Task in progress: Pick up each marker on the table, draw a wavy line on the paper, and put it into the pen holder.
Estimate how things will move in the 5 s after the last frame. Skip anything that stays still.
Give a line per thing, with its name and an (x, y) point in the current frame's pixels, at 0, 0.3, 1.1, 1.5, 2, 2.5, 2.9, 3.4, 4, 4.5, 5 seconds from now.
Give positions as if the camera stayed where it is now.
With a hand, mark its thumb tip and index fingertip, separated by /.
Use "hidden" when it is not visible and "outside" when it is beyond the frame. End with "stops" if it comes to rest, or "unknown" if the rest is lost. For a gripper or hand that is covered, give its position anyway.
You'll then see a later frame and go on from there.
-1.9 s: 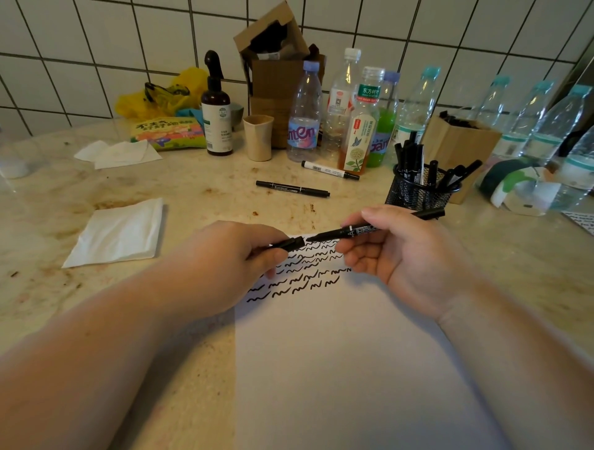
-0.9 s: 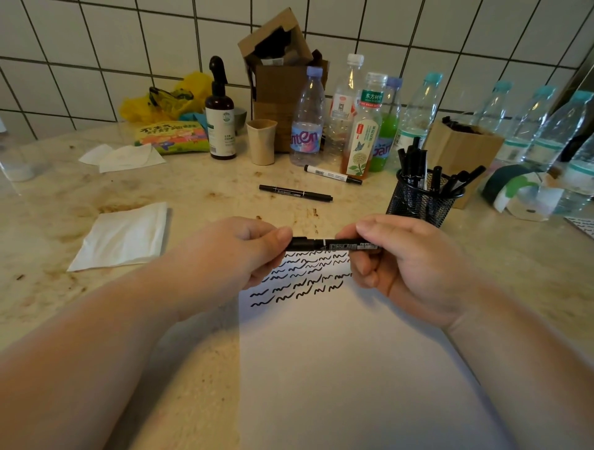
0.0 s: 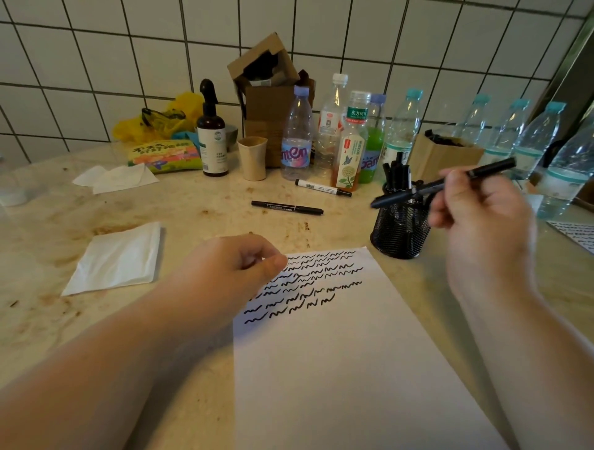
black marker: (443, 184) (471, 182) hidden hidden hidden hidden hidden hidden hidden hidden hidden
black marker: (287, 207) (287, 207) (287, 207) (285, 207) (302, 194) (348, 249) (346, 253) (410, 243) (380, 257) (383, 255) (385, 243)
left hand: (287, 253)/(287, 262) (281, 260)/(270, 286) (286, 266)/(267, 290) (287, 265)/(274, 288) (285, 263)/(276, 287) (284, 252)/(282, 278) (302, 273)/(305, 279) (280, 274)/(280, 293) (283, 273)/(278, 282) (279, 276)/(271, 289) (284, 271)/(281, 279)
right hand: (456, 174)/(441, 178) (481, 171)/(468, 170) (401, 148)/(412, 130) (314, 214)/(302, 205) (311, 220)/(323, 225) (326, 247)/(311, 256) (332, 247)/(311, 256) (390, 236)/(379, 247) (353, 260)/(351, 273) (359, 259)/(356, 272) (350, 237)/(358, 252)

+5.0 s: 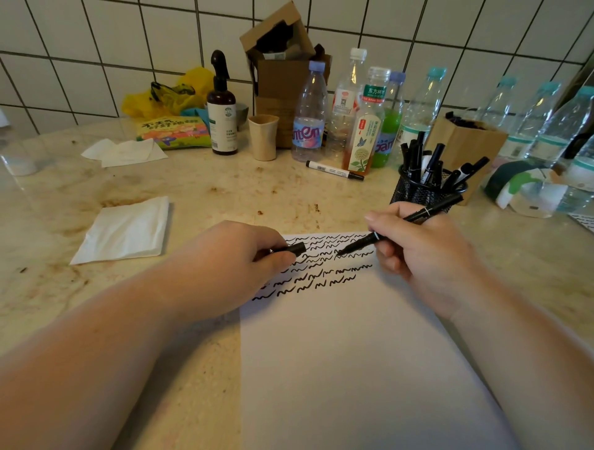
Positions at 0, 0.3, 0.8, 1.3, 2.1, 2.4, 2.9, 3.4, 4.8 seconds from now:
black marker: (399, 226) (382, 227) (352, 240) (354, 232) (464, 153) (434, 180) (434, 180) hidden hidden
white marker with black cap: (335, 171) (335, 171) (335, 171) (335, 171) (335, 171) (335, 171) (332, 168) (330, 171) (353, 234)
left hand: (293, 249)/(290, 258) (296, 247)/(298, 250) (303, 251)/(300, 266) (309, 247)/(306, 258) (297, 248)/(269, 272) (297, 249)/(265, 273) (288, 237)/(260, 262) (293, 239)/(260, 263) (310, 248)/(301, 272)
right hand: (363, 218)/(371, 233) (373, 212)/(354, 225) (347, 241)/(338, 238) (352, 225)/(339, 231) (449, 141)/(449, 155) (459, 118)/(459, 120) (347, 185)/(347, 181) (346, 185)/(349, 169) (334, 229)/(321, 241)

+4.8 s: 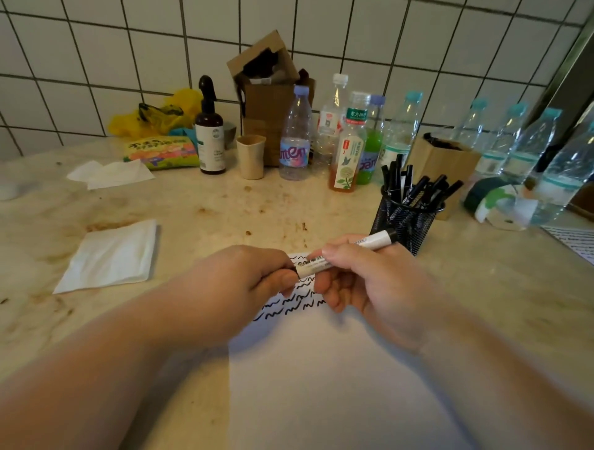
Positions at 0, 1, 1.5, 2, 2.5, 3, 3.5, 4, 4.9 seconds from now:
white marker with black cap: (339, 255) (379, 256) (378, 255) (392, 240) (353, 251) (330, 261) (334, 276) (473, 177) (401, 207)
left hand: (297, 271)/(288, 294) (280, 268)/(275, 275) (279, 269)/(272, 282) (284, 270)/(284, 274) (293, 277)/(292, 276) (287, 276)/(284, 293) (290, 311)/(283, 329) (282, 271)/(284, 278) (278, 273)/(274, 286)
right hand: (319, 252)/(307, 264) (360, 252)/(357, 271) (360, 254)/(363, 276) (366, 234)/(366, 254) (348, 244)/(334, 251) (331, 262)/(321, 260) (330, 271)/(325, 276) (476, 158)/(458, 172) (452, 177)/(455, 169)

